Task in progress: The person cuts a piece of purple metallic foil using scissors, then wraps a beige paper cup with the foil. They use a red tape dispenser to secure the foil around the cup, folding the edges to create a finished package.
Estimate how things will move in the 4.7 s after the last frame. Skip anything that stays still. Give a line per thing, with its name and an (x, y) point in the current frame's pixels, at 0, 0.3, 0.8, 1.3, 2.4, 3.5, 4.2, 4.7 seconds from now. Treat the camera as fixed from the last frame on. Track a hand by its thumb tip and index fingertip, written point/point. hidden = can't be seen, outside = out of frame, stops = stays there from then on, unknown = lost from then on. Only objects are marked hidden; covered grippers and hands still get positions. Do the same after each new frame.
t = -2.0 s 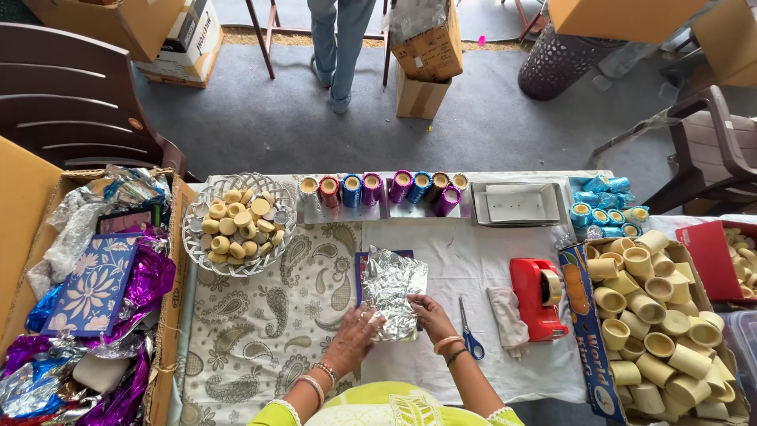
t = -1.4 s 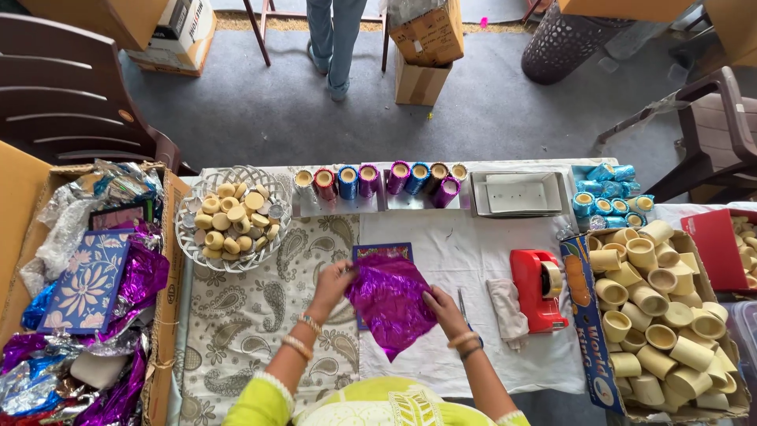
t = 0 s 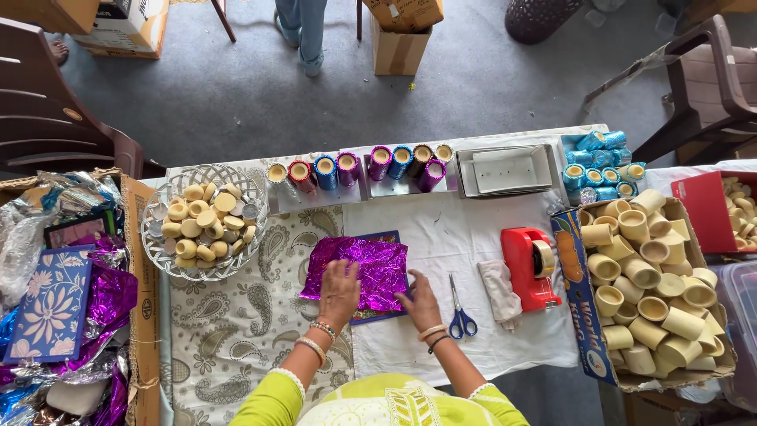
purple and silver foil sheet: (357, 271) (363, 265) (368, 290) (367, 292) (347, 274) stops
blue-handled scissors: (459, 311) (459, 311) (458, 306) (459, 316) (425, 299) (412, 293) (413, 286) (411, 285)
left hand: (359, 281)/(354, 260) (383, 296)/(382, 266) (380, 290)/(383, 256) (388, 292)/(389, 274) (384, 306)/(400, 282) stops
right hand: (397, 294)/(411, 270) (422, 268)/(426, 253) (455, 320)/(457, 305) (455, 337)/(467, 308) (427, 310)/(423, 302) (411, 314)/(417, 294) (413, 306)/(417, 286) (409, 306)/(416, 287)

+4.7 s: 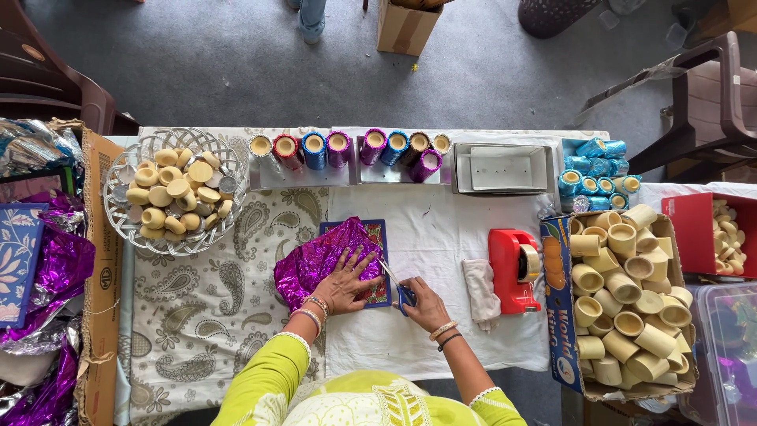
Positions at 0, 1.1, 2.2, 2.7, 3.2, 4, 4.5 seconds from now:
blue-handled scissors: (399, 285) (387, 266) (382, 257) (380, 255) (381, 254) (371, 245) (369, 243)
right hand: (393, 304)/(402, 285) (388, 288)/(391, 268) (388, 278)/(386, 258) (377, 277)/(385, 255) (377, 273)/(385, 254) (372, 262)/(376, 243) (368, 261)/(375, 242)

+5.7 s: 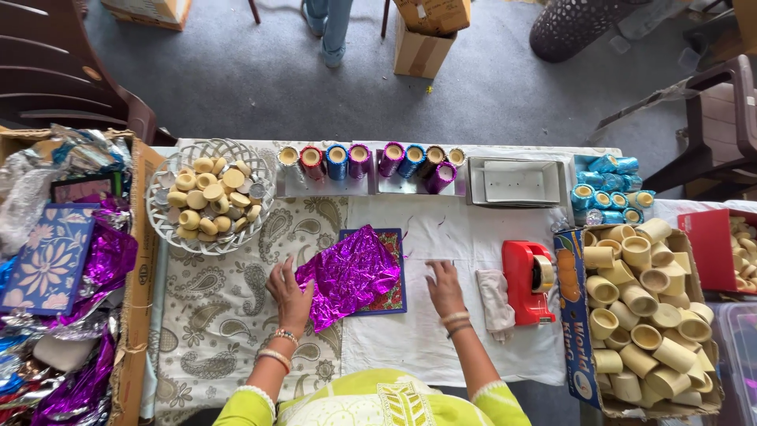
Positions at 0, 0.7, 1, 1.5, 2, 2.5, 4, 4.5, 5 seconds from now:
purple and silver foil sheet: (348, 276) (368, 277) (370, 275) (368, 281) (369, 290) (372, 278) (356, 263) stops
blue-handled scissors: hidden (454, 298) (454, 298) (454, 298) (454, 298) (454, 298) (425, 329) (408, 337) (403, 319)
left hand: (312, 283)/(294, 256) (324, 267)/(317, 250) (360, 296)/(364, 273) (332, 306)/(335, 298) (319, 269)/(319, 268) (360, 289)/(354, 274) (382, 313)/(388, 296) (391, 302)/(388, 297) (389, 308)/(390, 304)
right hand: (427, 277)/(427, 263) (469, 294)/(467, 285) (387, 303)/(385, 277) (414, 301)/(413, 294) (416, 261)/(415, 257) (416, 270)/(423, 260) (421, 341)/(420, 327) (412, 341)/(403, 339) (406, 320)/(399, 321)

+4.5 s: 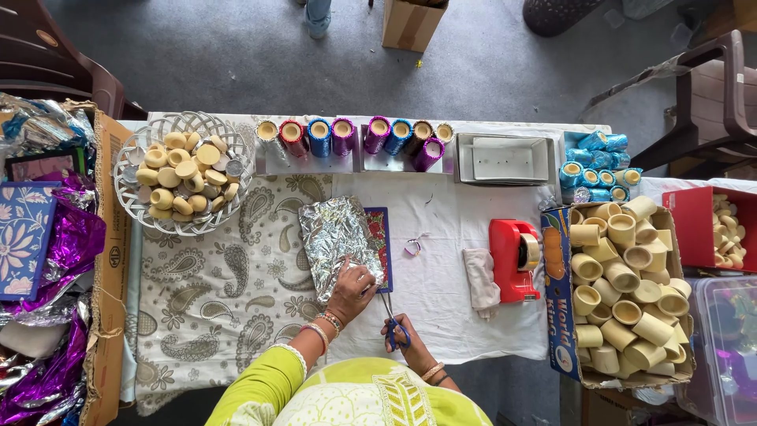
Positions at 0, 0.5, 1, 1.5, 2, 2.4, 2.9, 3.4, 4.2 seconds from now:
blue-handled scissors: (392, 321) (387, 303) (387, 305) (383, 299) (381, 296) (382, 296) (384, 293) stops
right hand: (396, 325)/(387, 323) (390, 305)/(383, 305) (386, 307)/(382, 308) (383, 302)/(380, 302) (380, 300)/(379, 300) (379, 299)/(380, 298) (377, 294)/(382, 293) (380, 296)/(383, 296) (379, 290)/(383, 289)

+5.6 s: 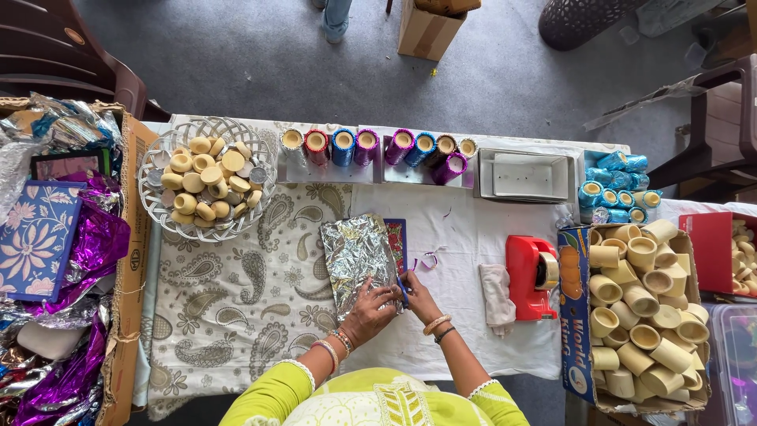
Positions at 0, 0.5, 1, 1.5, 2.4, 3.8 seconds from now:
blue-handled scissors: (400, 280) (400, 278) (413, 272) (459, 283) (455, 297) hidden
thin foil trimmings: (428, 260) (428, 260) (428, 260) (428, 260) (426, 225) (237, 320)
left hand: (393, 314)/(392, 312) (392, 313)/(394, 308) (394, 322)/(393, 313) (369, 288)/(372, 266) (363, 294)/(370, 288) (243, 312)/(241, 303)
right hand: (393, 285)/(400, 285) (392, 282)/(399, 280) (404, 277)/(412, 271) (456, 285)/(454, 274) (436, 211)/(439, 208) (252, 316)/(240, 305)

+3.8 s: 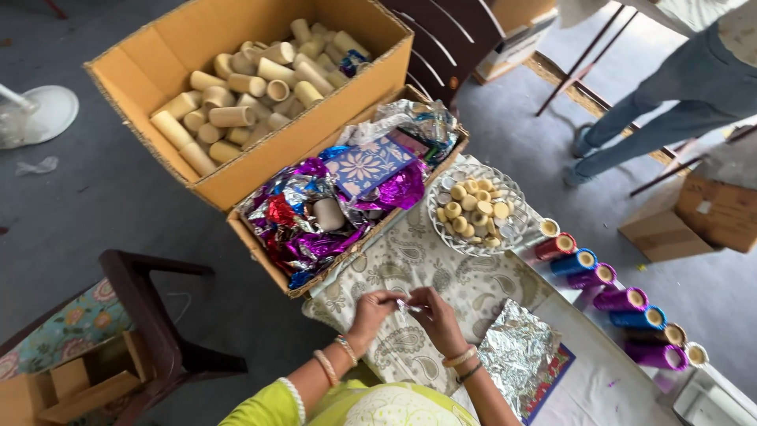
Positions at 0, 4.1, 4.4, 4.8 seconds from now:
purple and silver foil sheet: (517, 355) (517, 355) (641, 409) (540, 382)
beige paper tube cup: hidden hidden (466, 343) (473, 357)
right hand: (411, 313)/(412, 298) (567, 410)/outside (605, 420)/(633, 404) (517, 399)/(518, 387)

